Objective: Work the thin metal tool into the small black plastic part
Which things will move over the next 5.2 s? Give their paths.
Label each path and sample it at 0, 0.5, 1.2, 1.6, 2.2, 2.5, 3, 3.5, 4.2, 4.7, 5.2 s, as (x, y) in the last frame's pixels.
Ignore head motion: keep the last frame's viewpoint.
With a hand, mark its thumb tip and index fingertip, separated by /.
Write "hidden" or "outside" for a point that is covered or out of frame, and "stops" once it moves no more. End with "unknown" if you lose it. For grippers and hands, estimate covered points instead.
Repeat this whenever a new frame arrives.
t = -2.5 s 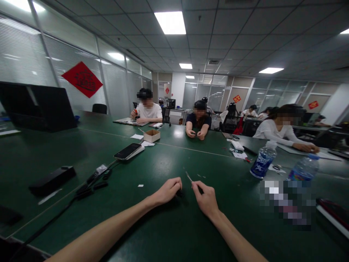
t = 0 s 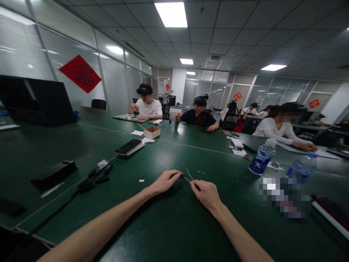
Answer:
thin metal screwdriver with black handle: (193, 183) (192, 184) (192, 186) (192, 185) (191, 187) (192, 186) (192, 185) (192, 186) (191, 185) (205, 174) (198, 179)
left hand: (180, 174)/(184, 175) (182, 177)/(186, 176) (182, 177)/(186, 179) (182, 177)/(185, 179) (180, 175)/(182, 180) (180, 174)/(180, 182) (180, 173)/(179, 181) (181, 178)/(179, 179) (180, 176)/(178, 179) (181, 177)/(178, 180) (179, 180)/(177, 182)
right hand: (194, 183)/(192, 185) (192, 185)/(192, 188) (191, 185)/(192, 189) (192, 185)/(193, 188) (191, 187)/(191, 189) (191, 187)/(190, 189) (192, 186)/(191, 188) (191, 187)/(190, 190) (190, 185)/(189, 188) (205, 173)/(201, 179) (197, 180)/(198, 181)

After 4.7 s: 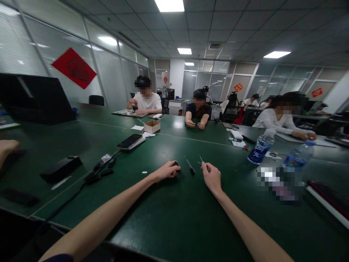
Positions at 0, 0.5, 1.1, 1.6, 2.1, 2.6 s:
thin metal screwdriver with black handle: (205, 164) (198, 169) stops
small black plastic part: (177, 166) (177, 168) (177, 167) (150, 154) (84, 164) (93, 169)
left hand: (181, 168)/(179, 170) (180, 170)/(178, 172) (184, 168)/(180, 173) (153, 158)/(148, 155) (93, 165)/(87, 165) (101, 166)/(98, 167)
right hand: (205, 163)/(201, 169) (197, 170)/(198, 171) (195, 173)/(197, 172) stops

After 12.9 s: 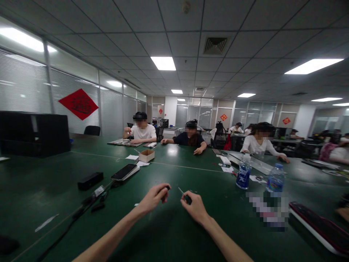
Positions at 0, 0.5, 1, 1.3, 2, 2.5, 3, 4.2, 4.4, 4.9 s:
thin metal screwdriver with black handle: (185, 196) (195, 204) (192, 204) (193, 205) (193, 207) (194, 210) (195, 208) (181, 235) (188, 216) (193, 205)
small black plastic part: (165, 190) (178, 199) (178, 203) (179, 201) (178, 201) (179, 204) (180, 202) (180, 203) (180, 202) (179, 200)
left hand: (168, 189)/(171, 190) (181, 199)/(184, 199) (179, 198)/(182, 202) (180, 198)/(183, 202) (181, 202)/(183, 203) (181, 206)/(184, 206) (181, 203)/(185, 203) (182, 203)/(185, 202) (181, 202)/(184, 202) (181, 199)/(183, 201)
right hand: (184, 200)/(182, 200) (196, 207)/(194, 204) (194, 208)/(191, 205) (195, 208)/(192, 205) (195, 209)/(191, 207) (195, 212)/(192, 213) (196, 209)/(194, 210) (185, 231)/(184, 232) (189, 218)/(188, 219) (195, 209)/(193, 205)

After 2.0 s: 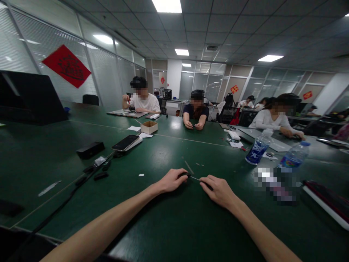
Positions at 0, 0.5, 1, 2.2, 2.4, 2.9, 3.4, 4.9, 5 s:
thin metal screwdriver with black handle: (201, 181) (202, 185) (204, 183) (188, 208) (196, 191) (201, 180) stops
right hand: (203, 184)/(199, 181) (203, 188)/(200, 188) (205, 184)/(202, 184) (193, 206)/(191, 205) (197, 194)/(196, 193) (204, 184)/(201, 180) stops

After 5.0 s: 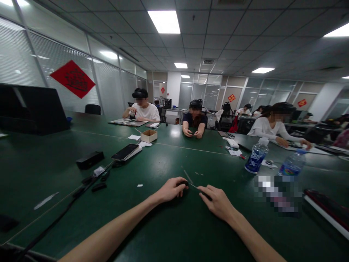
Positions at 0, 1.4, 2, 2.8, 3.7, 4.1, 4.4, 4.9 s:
right hand: (203, 195)/(198, 188) (203, 194)/(198, 189) (203, 195)/(197, 188) (202, 194)/(197, 188) (202, 194)/(197, 188) (201, 194)/(198, 190) (199, 200)/(196, 199) (202, 191)/(199, 189)

